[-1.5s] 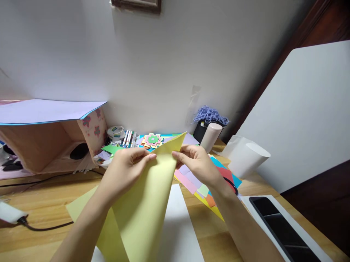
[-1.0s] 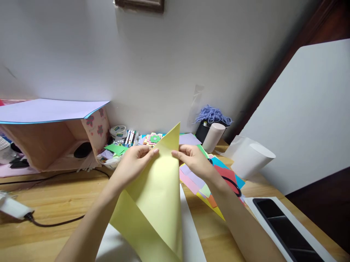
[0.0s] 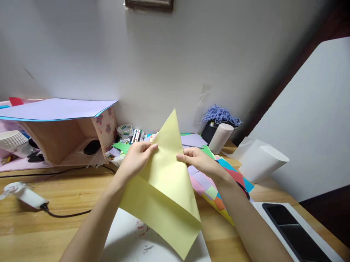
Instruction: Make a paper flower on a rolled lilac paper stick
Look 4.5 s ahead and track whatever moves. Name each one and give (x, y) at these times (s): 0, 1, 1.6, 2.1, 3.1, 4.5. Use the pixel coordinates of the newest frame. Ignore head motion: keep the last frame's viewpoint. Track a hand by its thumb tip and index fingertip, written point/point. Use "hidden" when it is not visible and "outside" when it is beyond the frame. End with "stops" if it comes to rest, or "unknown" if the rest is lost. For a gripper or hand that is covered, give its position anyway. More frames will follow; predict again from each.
folded pale yellow paper sheet: (164, 186) (162, 176) (158, 178) (155, 166) (152, 162) (151, 190)
left hand: (160, 145)/(158, 156) (159, 147)/(157, 156) (151, 143)/(149, 150) (146, 138)/(145, 146) (142, 137)/(142, 144) (157, 155)/(149, 164)
right hand: (176, 156)/(172, 162) (177, 159)/(171, 160) (173, 165)/(175, 166) (173, 154)/(174, 154) (177, 164)/(177, 168) (175, 155)/(171, 155)

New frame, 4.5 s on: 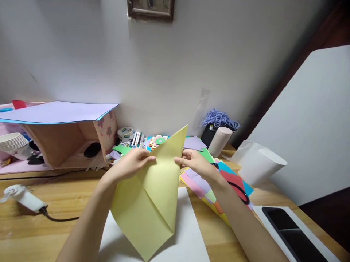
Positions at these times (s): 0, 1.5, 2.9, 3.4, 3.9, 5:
folded pale yellow paper sheet: (151, 193) (148, 197) (178, 151) (174, 162) (171, 160) (177, 154)
left hand: (157, 157)/(150, 167) (160, 167)/(150, 172) (202, 200)/(197, 210) (196, 191)/(194, 197) (189, 188)/(188, 187) (159, 162)/(156, 166)
right hand: (175, 158)/(171, 158) (189, 145)/(189, 148) (213, 180)/(211, 185) (199, 191)/(197, 193) (200, 194)/(197, 196) (208, 188)/(206, 191)

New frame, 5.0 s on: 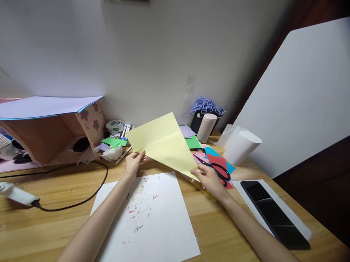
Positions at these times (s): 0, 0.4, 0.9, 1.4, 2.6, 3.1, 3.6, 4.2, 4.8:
folded pale yellow paper sheet: (164, 142) (171, 143) (173, 151) (176, 139) (181, 146) (170, 141) (165, 140) (175, 148) (170, 150)
left hand: (146, 151)/(145, 155) (148, 155)/(151, 157) (161, 164)/(158, 164) (163, 159)/(161, 161) (168, 165)/(167, 169) (161, 160)/(160, 164) (156, 159)/(155, 162) (158, 162)/(159, 162) (167, 174)/(169, 176)
right hand: (191, 170)/(190, 172) (203, 164)/(204, 167) (211, 165)/(213, 171) (219, 155)/(218, 154) (193, 167)/(194, 171) (211, 157)/(212, 160) (226, 153)/(226, 155) (199, 169)/(196, 165) (192, 172)/(189, 169)

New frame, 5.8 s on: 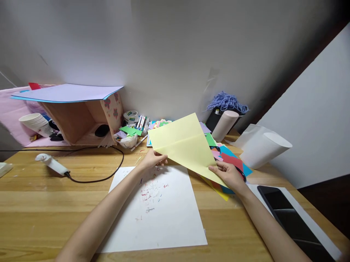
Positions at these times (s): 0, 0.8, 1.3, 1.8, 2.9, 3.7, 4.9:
folded pale yellow paper sheet: (185, 144) (190, 142) (192, 142) (194, 136) (152, 158) (141, 146) (150, 153)
black scissors: (240, 172) (240, 172) (240, 172) (240, 172) (221, 166) (184, 184) (174, 192)
left hand: (168, 157)/(167, 161) (155, 141)/(156, 142) unknown
right hand: (209, 167)/(205, 165) (211, 165)/(208, 162) (210, 165)/(206, 160) (204, 167)/(199, 161) (221, 174)/(224, 168) (197, 172)/(184, 182) (185, 184)/(178, 198)

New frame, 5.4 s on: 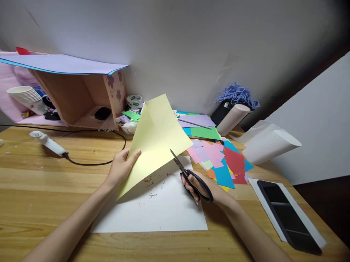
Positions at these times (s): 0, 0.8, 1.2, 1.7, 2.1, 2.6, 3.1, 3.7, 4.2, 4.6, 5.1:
folded pale yellow paper sheet: (155, 140) (158, 144) (157, 144) (161, 149) (161, 149) (161, 152) (157, 154) (155, 156) (149, 166) stops
black scissors: (190, 178) (188, 179) (186, 178) (187, 179) (186, 179) (186, 176) (184, 175) (181, 170) (178, 177) (172, 176) (171, 176)
left hand: (142, 153)/(141, 154) (144, 155)/(144, 155) (144, 155)/(144, 155) (148, 158)/(148, 159) (147, 157)/(148, 156) (149, 159)/(150, 160) (149, 159)/(150, 160) (147, 159)/(149, 159) (143, 154)/(146, 161) stops
right hand: (188, 176)/(186, 185) (188, 175)/(182, 186) (182, 176)/(185, 184) (186, 176)/(181, 186) (179, 177)/(183, 184) (184, 173)/(181, 182) (181, 172)/(179, 182) (177, 168)/(178, 177) (174, 177)/(174, 184) (169, 171)/(166, 187) (164, 173)/(165, 181)

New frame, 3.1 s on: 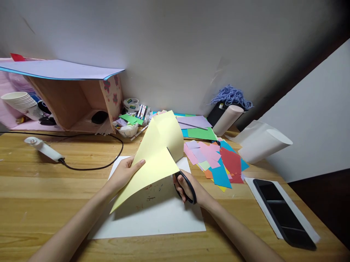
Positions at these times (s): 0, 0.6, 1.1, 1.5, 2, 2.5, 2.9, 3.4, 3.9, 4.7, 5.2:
folded pale yellow paper sheet: (154, 156) (152, 159) (146, 169) (146, 168) (146, 168) (147, 174) (147, 174) (147, 178) (143, 184) (134, 188) (133, 191)
black scissors: (181, 177) (178, 172) (175, 179) (170, 178) (168, 178) (168, 177) (168, 176) (169, 176) (168, 177) (155, 172) (156, 171)
left hand: (146, 162)/(148, 162) (144, 162)/(147, 162) (140, 157)/(143, 164) (140, 157)/(141, 162) (139, 157)/(141, 163) (143, 160)/(143, 168) (143, 160)/(143, 167) (146, 163)/(147, 169) (143, 160)/(145, 169) (135, 155)/(134, 166) (138, 156)/(137, 166)
right hand: (178, 174)/(177, 183) (174, 170)/(175, 179) (171, 179)/(172, 186) (166, 173)/(163, 189) (161, 175)/(162, 184) (164, 172)/(162, 186) (161, 173)/(163, 183) (164, 170)/(160, 184) (162, 172)/(163, 185) (150, 166)/(145, 179) (151, 166)/(145, 179)

